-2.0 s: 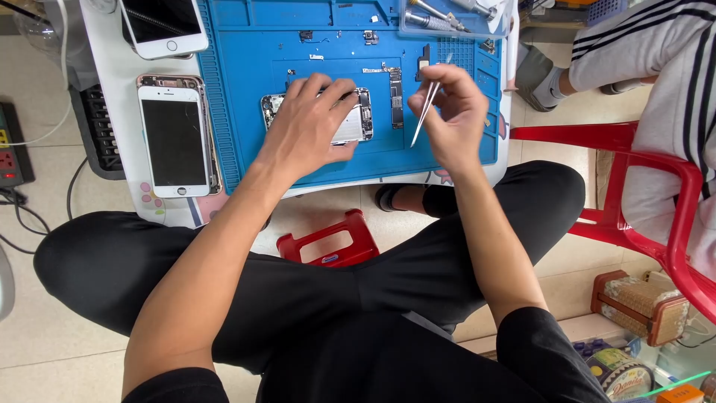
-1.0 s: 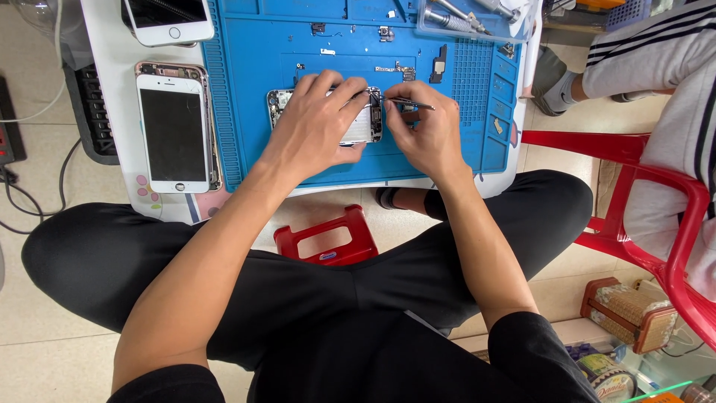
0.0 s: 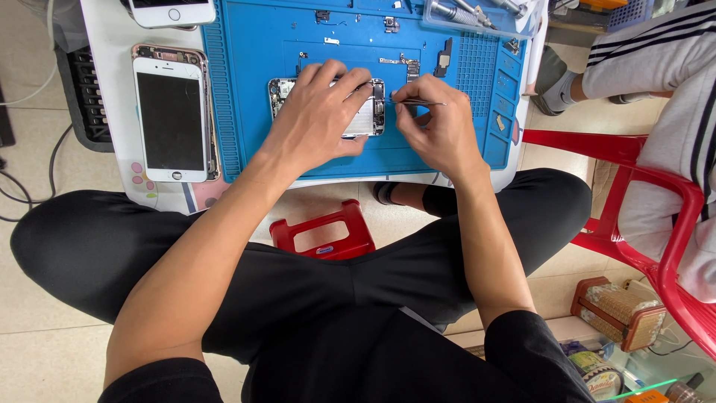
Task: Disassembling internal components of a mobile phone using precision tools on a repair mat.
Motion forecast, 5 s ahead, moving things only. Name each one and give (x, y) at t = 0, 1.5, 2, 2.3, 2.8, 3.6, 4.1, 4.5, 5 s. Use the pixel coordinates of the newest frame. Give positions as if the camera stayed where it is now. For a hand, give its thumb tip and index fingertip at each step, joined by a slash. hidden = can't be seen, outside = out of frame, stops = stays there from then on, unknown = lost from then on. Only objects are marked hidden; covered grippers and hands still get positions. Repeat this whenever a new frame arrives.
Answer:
metal tweezers: (416, 103) (417, 106) (419, 103) (419, 100) (428, 98) (430, 126) (425, 128) stops
left hand: (364, 134)/(365, 86) (365, 135)/(365, 86) (366, 134)/(366, 86) (372, 115)/(373, 84) (372, 101)/(369, 99) (379, 92)/(374, 86) stops
right hand: (402, 104)/(396, 101) (400, 103)/(394, 104) (401, 101)/(393, 101) (401, 99)/(395, 100) (400, 100)/(398, 101) (409, 109)/(399, 113) (410, 113)/(396, 120) stops

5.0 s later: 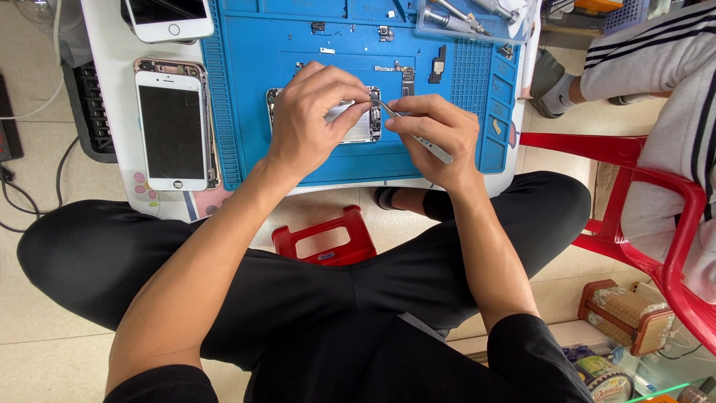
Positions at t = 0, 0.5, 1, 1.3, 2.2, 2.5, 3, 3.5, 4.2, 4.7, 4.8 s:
metal tweezers: (416, 132) (420, 128) (423, 122) (415, 133) (411, 124) (416, 113) (483, 139) (482, 135) (500, 118) (469, 126) (471, 125)
left hand: (371, 99)/(366, 97) (369, 100)/(365, 97) (365, 97)/(366, 97) (362, 100)/(365, 99) (356, 103)/(365, 100) (355, 103)/(366, 98) (370, 155)/(369, 100) (362, 141)/(363, 98) (353, 145)/(364, 101) stops
right hand: (399, 121)/(387, 128) (392, 114)/(386, 118) (390, 110)/(388, 109) (391, 116)/(383, 120) (389, 112)/(387, 111) (393, 106)/(393, 102) (457, 125)/(454, 120) (449, 118)/(446, 113) (488, 99)/(482, 91) (479, 117)/(469, 114) (479, 114)/(468, 113)

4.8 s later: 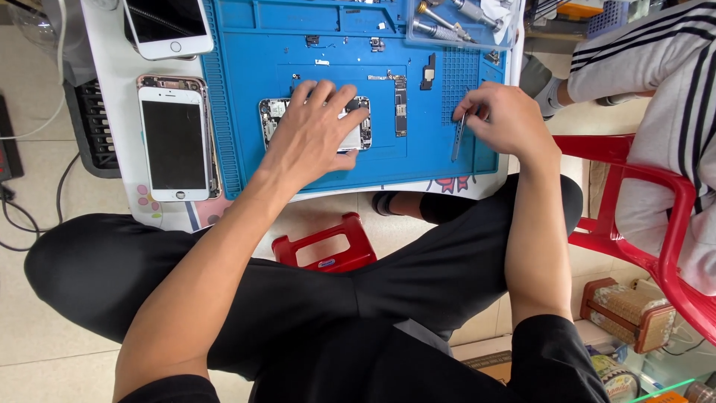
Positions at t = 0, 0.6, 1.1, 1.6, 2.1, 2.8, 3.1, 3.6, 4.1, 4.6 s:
silver precision screwdriver: (474, 12) (474, 12) (472, 13) (490, 13) (403, 89) (394, 87) (393, 87) (388, 86) (381, 89) (377, 92)
right hand: (469, 119)/(459, 118) (492, 22)/(494, 12) (471, 20)/(479, 17) (480, 13)/(485, 3) (390, 95)/(396, 91) (382, 95)/(384, 87) (380, 95)/(382, 87) (374, 90)/(377, 86) (378, 93)/(381, 79) (374, 85)/(372, 79)

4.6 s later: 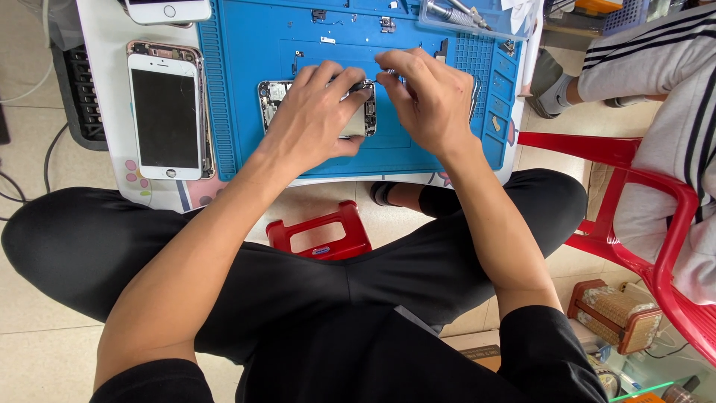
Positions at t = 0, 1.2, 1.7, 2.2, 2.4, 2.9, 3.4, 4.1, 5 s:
silver precision screwdriver: (387, 74) (392, 74) (391, 75) (394, 72) (390, 74) (389, 75) (393, 73) (388, 73) (412, 58)
right hand: (383, 66)/(382, 59) (404, 68)/(391, 37) (402, 72)/(385, 43) (406, 70)/(390, 37) (395, 68)/(384, 43) (396, 67)/(380, 42) (402, 69)/(390, 36) (382, 78)/(383, 41) (402, 70)/(433, 12)

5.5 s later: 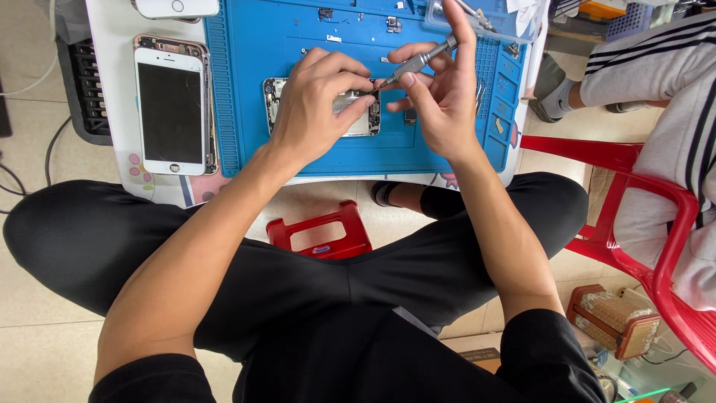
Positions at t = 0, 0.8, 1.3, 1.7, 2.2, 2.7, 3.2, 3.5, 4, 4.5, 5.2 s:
silver precision screwdriver: (415, 65) (418, 72) (419, 75) (414, 85) (453, 75) (470, 80) (468, 65) (453, 63) (408, 97) (406, 103) (406, 106)
left hand: (375, 98)/(371, 84) (373, 86)/(377, 87) (373, 94)/(376, 101) (367, 97)/(368, 103) (377, 92)/(378, 94) (378, 95)/(375, 93) (380, 95)/(376, 92) (390, 97)/(383, 99) (386, 111)/(387, 114) stops
right hand: (405, 71)/(451, 7) (421, 76)/(448, 10) (422, 78)/(450, 9) (415, 90)/(449, 19) (462, 70)/(463, 20) (479, 73)/(471, 29) (478, 58)/(473, 22) (468, 58)/(464, 28) (418, 87)/(403, 75) (415, 92)/(400, 74) (416, 95)/(403, 71)

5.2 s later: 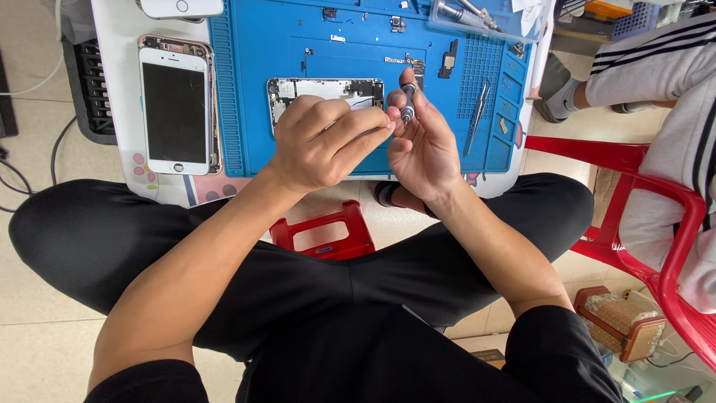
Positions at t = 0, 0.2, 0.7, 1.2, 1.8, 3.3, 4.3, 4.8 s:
silver precision screwdriver: (408, 107) (409, 109) (409, 114) (409, 116) (409, 118) outside (497, 4) (497, 4)
left hand: (384, 116)/(387, 118) (383, 128)/(386, 121) (384, 122)/(384, 128) (383, 125)/(390, 128) (384, 128)/(391, 129) (373, 78)/(373, 77) (379, 82)/(373, 87) (383, 87)/(374, 93)
right hand: (419, 97)/(405, 72) (418, 99)/(404, 75) (418, 102)/(399, 81) (417, 103)/(396, 80) (418, 106)/(396, 80) outside (490, 60)/(499, 68) (487, 88)/(488, 84)

